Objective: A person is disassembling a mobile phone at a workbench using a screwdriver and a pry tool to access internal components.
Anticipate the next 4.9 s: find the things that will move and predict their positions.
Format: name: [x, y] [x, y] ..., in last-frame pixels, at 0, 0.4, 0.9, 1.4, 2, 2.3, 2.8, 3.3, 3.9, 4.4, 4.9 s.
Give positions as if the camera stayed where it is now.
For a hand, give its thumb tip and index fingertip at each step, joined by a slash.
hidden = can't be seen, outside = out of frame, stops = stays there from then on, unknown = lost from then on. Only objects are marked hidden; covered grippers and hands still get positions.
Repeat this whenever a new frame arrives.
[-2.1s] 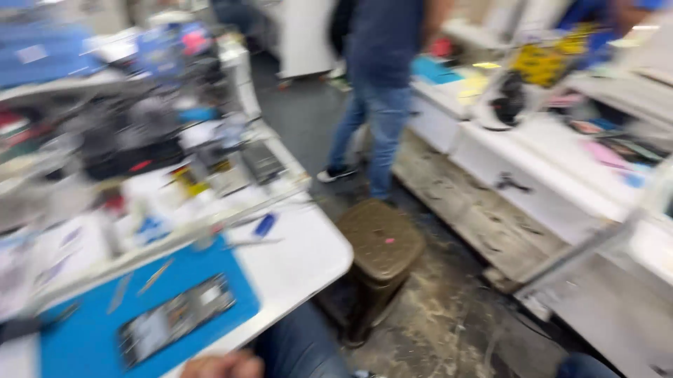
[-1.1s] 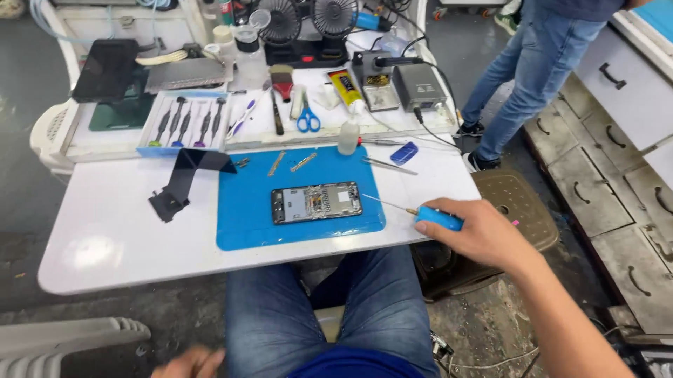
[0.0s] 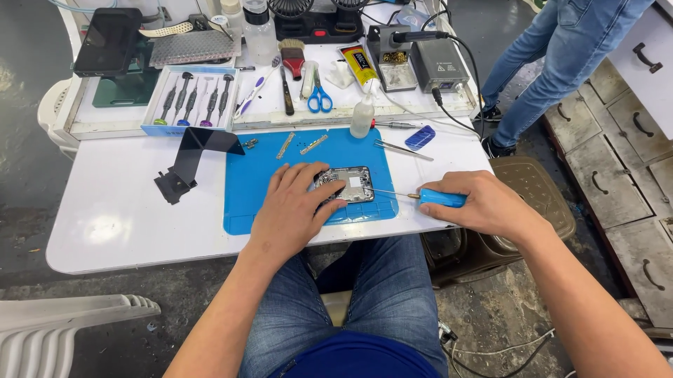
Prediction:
blue-handled tool with thin metal shaft: [424, 195] [424, 197] [425, 222] [450, 315] [462, 254] [446, 219] [420, 195] [426, 191] [433, 192] [419, 203] [422, 204]
left hand: [341, 201]/[343, 186] [341, 201]/[343, 186] [358, 228]/[353, 196] [351, 299]/[344, 304] [318, 272]/[324, 254] [364, 249]/[365, 240] [347, 206]/[339, 169] [350, 209]/[341, 171] [348, 210]/[342, 170] [327, 205]/[332, 165] [328, 203]/[337, 175]
right hand: [423, 205]/[419, 189] [423, 206]/[420, 190] [421, 242]/[419, 215] [461, 333]/[431, 310] [467, 266]/[451, 255] [446, 229]/[446, 219] [412, 199]/[421, 192] [423, 197]/[420, 195] [430, 195]/[425, 193] [419, 211]/[420, 197] [422, 216]/[422, 200]

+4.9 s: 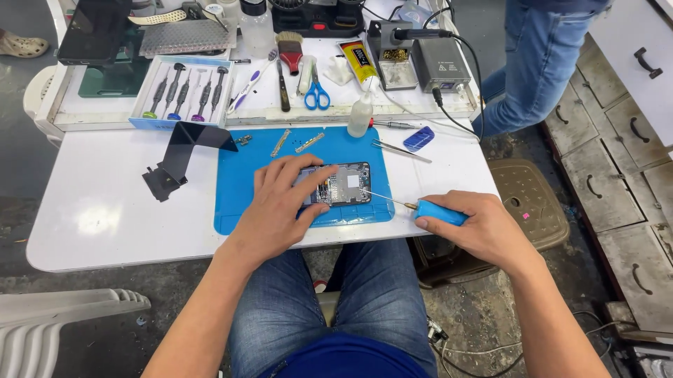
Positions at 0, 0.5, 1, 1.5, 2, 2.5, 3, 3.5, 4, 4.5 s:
blue-handled tool with thin metal shaft: [422, 208] [433, 199] [435, 199] [443, 201] [442, 198] [423, 203] [422, 203] [401, 198] [394, 199] [392, 197]
left hand: [325, 204]/[335, 176] [333, 207]/[363, 201] [330, 206]/[364, 200] [335, 213]/[342, 175] [343, 204]/[341, 170] [343, 202]/[338, 180] [345, 202]/[338, 180] [346, 205]/[335, 183] stops
right hand: [421, 220]/[421, 204] [430, 208]/[432, 198] [434, 206]/[435, 198] [443, 210]/[437, 200] [438, 205]/[439, 194] [417, 214]/[426, 198] [416, 215]/[426, 199] [394, 211]/[407, 199] [386, 210]/[403, 201] [385, 210]/[402, 202]

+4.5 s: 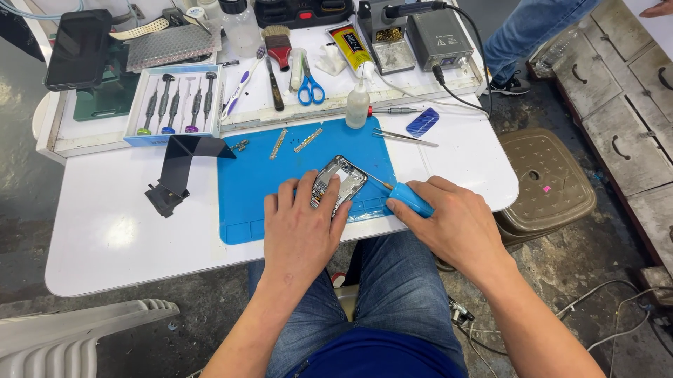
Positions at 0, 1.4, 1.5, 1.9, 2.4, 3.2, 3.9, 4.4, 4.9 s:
opened phone chassis: [329, 193] [331, 199] [330, 198] [312, 202] [312, 202] [312, 202] [314, 206] [322, 200] [326, 212]
blue-handled tool with thin metal shaft: [396, 190] [401, 197] [397, 198] [411, 250] [409, 308] [433, 206] [418, 199] [431, 200] [439, 195]
left hand: [349, 203]/[335, 183] [346, 213]/[334, 183] [348, 208]/[337, 184] [351, 245]/[343, 239] [339, 327]/[321, 338] [235, 304]/[238, 297] [314, 246]/[272, 197] [324, 224]/[298, 182] [318, 241]/[328, 192]
right hand: [390, 205]/[408, 193] [396, 211]/[406, 197] [396, 211]/[405, 196] [412, 269]/[406, 238] [421, 324]/[401, 300] [431, 224]/[438, 202] [414, 212]/[421, 200] [423, 216]/[427, 212] [427, 209]/[454, 223]

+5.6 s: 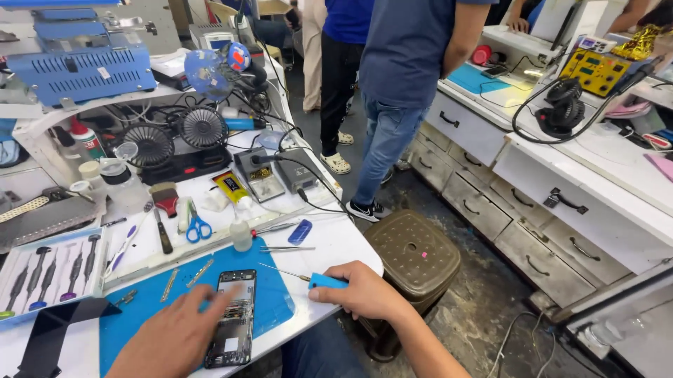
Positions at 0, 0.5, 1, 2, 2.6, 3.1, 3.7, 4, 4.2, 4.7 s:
opened phone chassis: [232, 318] [228, 316] [212, 318] stops
blue-handled tool with thin metal shaft: [314, 280] [316, 283] [293, 289] [275, 287] stops
left hand: [234, 340]/[240, 289] [252, 315]/[213, 289] [232, 334]/[203, 298] stops
right hand: [310, 294]/[334, 302] [316, 292]/[321, 297] [288, 298]/[301, 286] [268, 298]/[282, 283] [269, 297]/[285, 282] [270, 296]/[285, 281] [269, 297]/[285, 281] [269, 298]/[284, 283] [272, 296]/[286, 282] [274, 299]/[284, 283]

